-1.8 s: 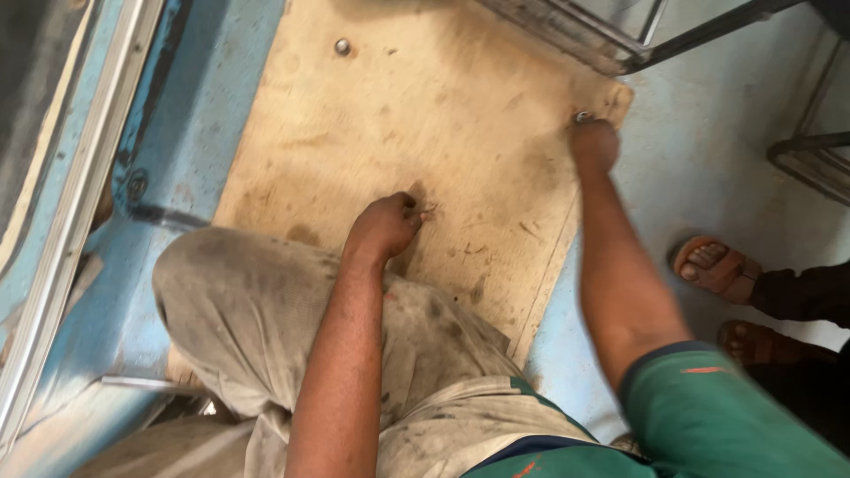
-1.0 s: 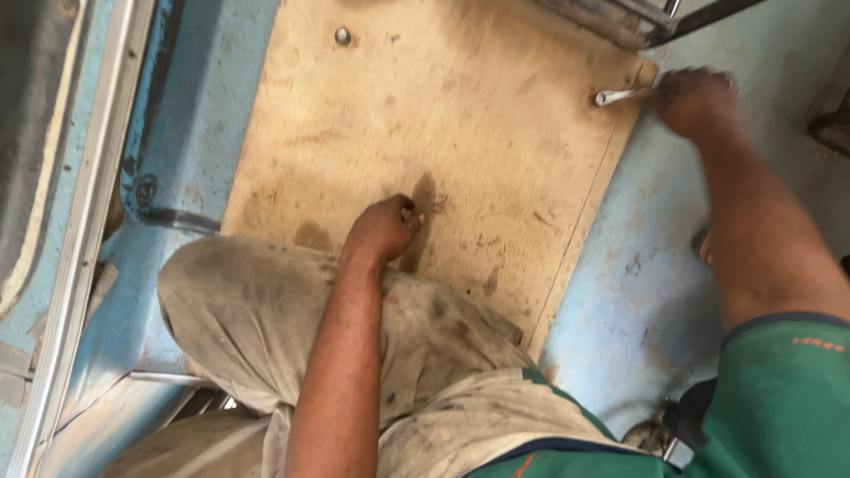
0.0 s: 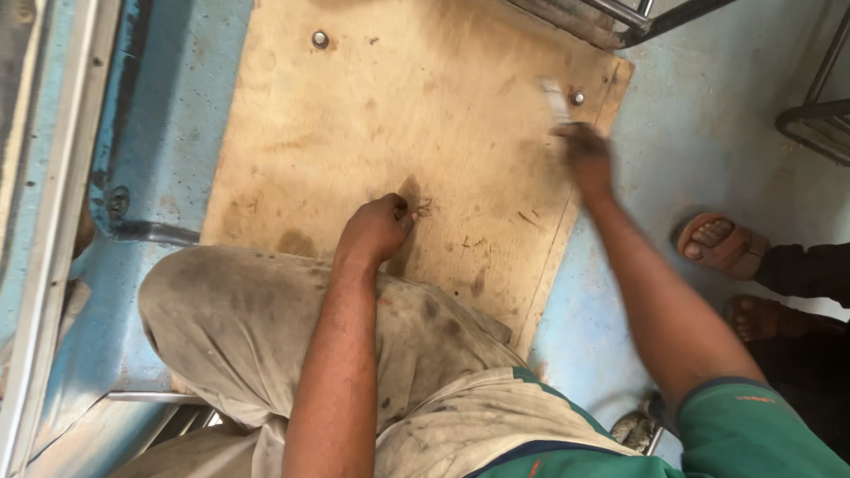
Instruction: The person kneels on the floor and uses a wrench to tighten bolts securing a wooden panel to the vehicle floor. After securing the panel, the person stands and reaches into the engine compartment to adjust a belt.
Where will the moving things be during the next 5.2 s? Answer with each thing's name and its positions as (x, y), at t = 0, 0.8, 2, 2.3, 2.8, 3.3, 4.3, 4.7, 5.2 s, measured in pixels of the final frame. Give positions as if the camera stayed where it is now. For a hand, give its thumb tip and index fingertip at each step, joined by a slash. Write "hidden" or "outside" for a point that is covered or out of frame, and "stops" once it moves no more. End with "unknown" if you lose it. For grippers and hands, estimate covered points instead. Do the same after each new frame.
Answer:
silver ring wrench: (568, 133) (634, 121) (653, 96) (644, 82) (636, 114) (586, 153) (417, 60) outside (355, 105)
left hand: (410, 217)/(399, 208) (408, 217)/(398, 209) (407, 222)/(395, 212) (410, 219)/(397, 213) (409, 218)/(398, 209) (425, 216)/(414, 202) (383, 197)/(360, 172) (384, 198)/(352, 156) (390, 187)/(351, 169)
right hand: (566, 135)/(551, 129) (619, 119)/(623, 119) (621, 95)/(631, 97) (621, 85)/(628, 78) (617, 103)/(623, 101) (588, 129)/(577, 147) (367, 48)/(390, 63) (328, 26)/(345, 10) (325, 33)/(327, 49)

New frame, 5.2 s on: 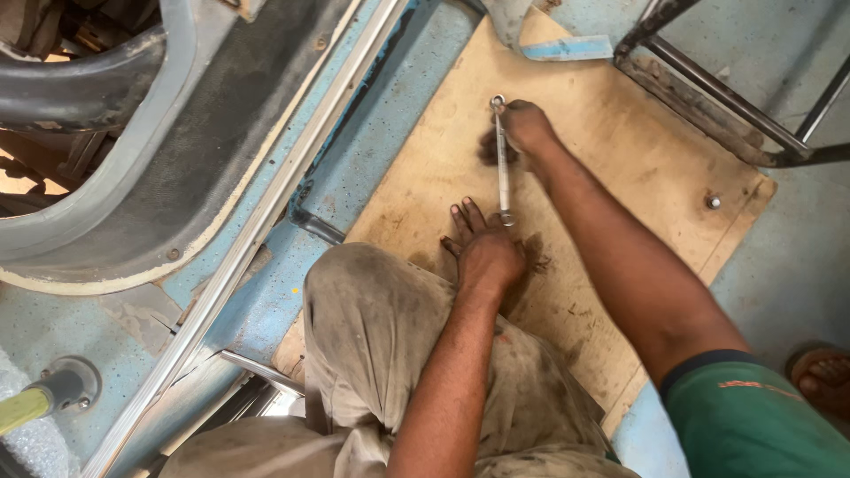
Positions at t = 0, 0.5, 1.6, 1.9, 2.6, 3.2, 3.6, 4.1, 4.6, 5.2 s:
silver ring wrench: (502, 161) (566, 67) (556, 107) (561, 76) (549, 59) (568, 88) (563, 94) (554, 79) (534, 144) (503, 158)
left hand: (526, 238)/(490, 214) (457, 191)/(448, 180) (453, 183)/(439, 181) (452, 185)/(440, 181) (453, 185)/(440, 182) (455, 185)/(443, 185) stops
right hand: (499, 99)/(494, 111) (513, 93)/(515, 86) (495, 98)/(506, 101) (506, 96)/(514, 91) (502, 97)/(509, 93) (509, 98)/(522, 107) (504, 99)/(518, 110) (505, 95)/(513, 95) (497, 95)/(499, 117) (502, 97)/(506, 119)

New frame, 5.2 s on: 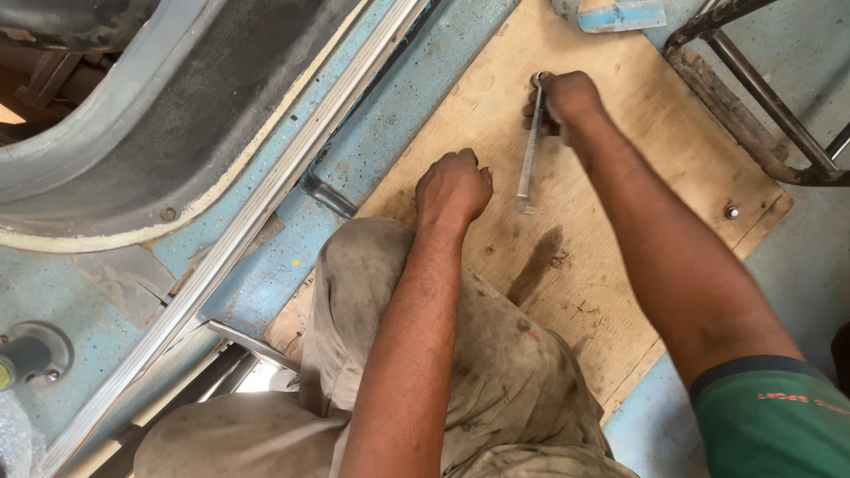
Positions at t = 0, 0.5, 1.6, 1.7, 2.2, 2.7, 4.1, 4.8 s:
silver ring wrench: (531, 142) (601, 106) (606, 64) (598, 45) (605, 92) (541, 143) (592, 121) (610, 56)
right hand: (541, 75)/(541, 101) (544, 68)/(558, 83) (553, 76)/(559, 74) (543, 74)/(549, 69) (544, 71)/(553, 73) (546, 71)/(538, 94) (544, 69)/(552, 81) (556, 74)/(567, 72)

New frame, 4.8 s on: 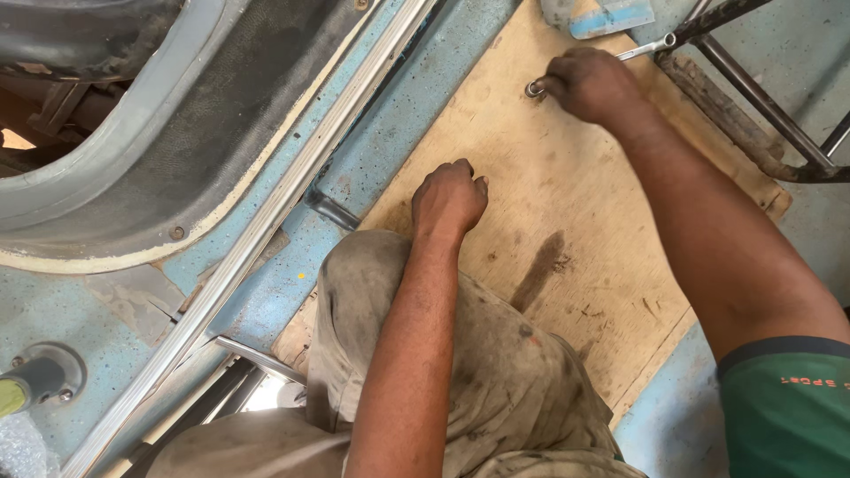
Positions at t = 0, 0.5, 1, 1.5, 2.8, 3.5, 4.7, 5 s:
silver ring wrench: (602, 64) (496, 135) (601, 107) (492, 134) (547, 143) (600, 104) (601, 96) (490, 126)
left hand: (482, 180)/(466, 178) (493, 154)/(473, 151) (479, 159)/(467, 148) (475, 138)/(454, 138) (480, 142)/(451, 133) (481, 144)/(455, 139) (478, 143)/(452, 135) (481, 146)/(447, 129)
right hand: (549, 83)/(560, 81) (505, 135)/(496, 135) (574, 97)/(578, 103) (504, 116)/(496, 116) (543, 116)/(533, 117) (570, 104)/(570, 107) (565, 96)/(568, 97) (517, 103)/(507, 104)

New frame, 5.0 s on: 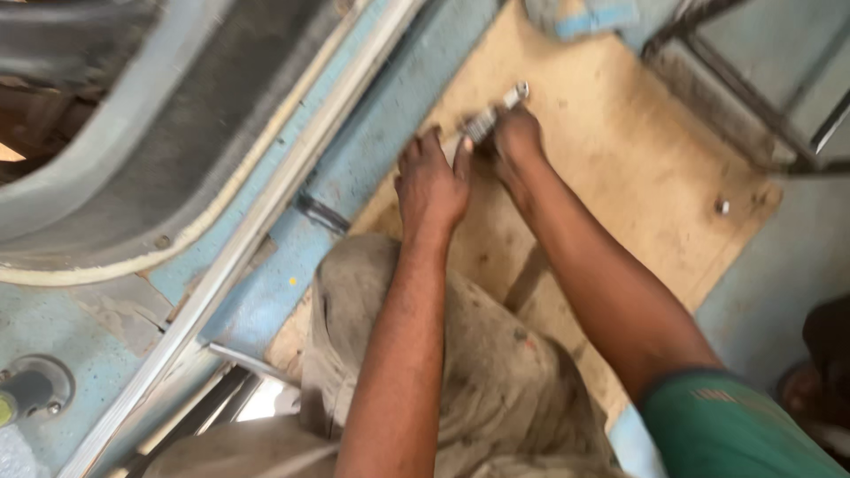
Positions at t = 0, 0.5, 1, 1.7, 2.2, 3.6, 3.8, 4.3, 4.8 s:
silver ring wrench: (478, 125) (569, 124) (534, 150) (593, 98) (588, 88) (589, 85) (589, 57) (584, 116) (524, 141)
right hand: (504, 101)/(494, 102) (548, 105)/(547, 111) (526, 111)/(519, 124) (557, 95)/(561, 93) (554, 87)/(559, 86) (549, 89)/(555, 81) (549, 78)/(558, 69) (549, 102)/(548, 105) (525, 101)/(511, 112)

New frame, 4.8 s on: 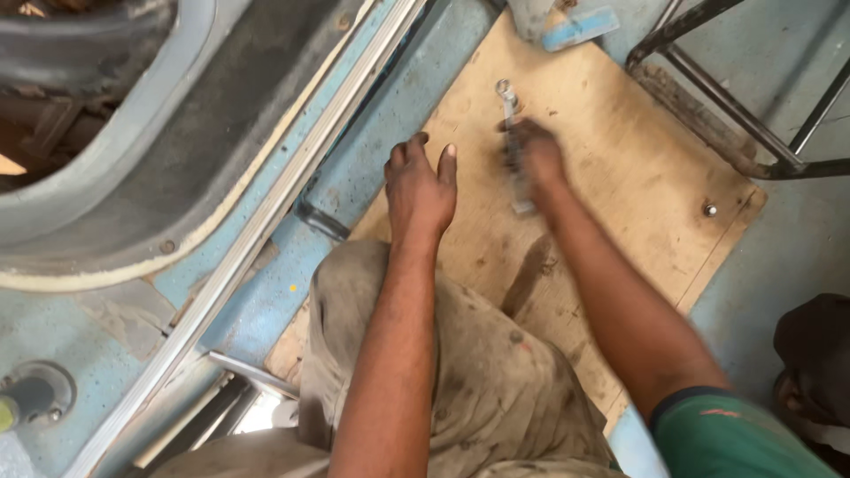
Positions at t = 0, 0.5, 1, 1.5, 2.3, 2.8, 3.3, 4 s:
silver ring wrench: (515, 147) (573, 78) (468, 133) (581, 95) (475, 141) (579, 92) (570, 124) (574, 111)
left hand: (456, 148)/(424, 133) (456, 152)/(432, 142) (462, 148)/(431, 131) (458, 159)/(433, 144) (460, 169)/(436, 154) (460, 163)/(436, 151) (459, 160)/(435, 148) (463, 165)/(440, 154)
right hand: (515, 109)/(502, 119) (538, 92)/(544, 87) (493, 108)/(484, 112) (535, 92)/(548, 100) (497, 124)/(488, 125) (536, 93)/(539, 92) (534, 105)/(537, 110) (537, 95)/(539, 99)

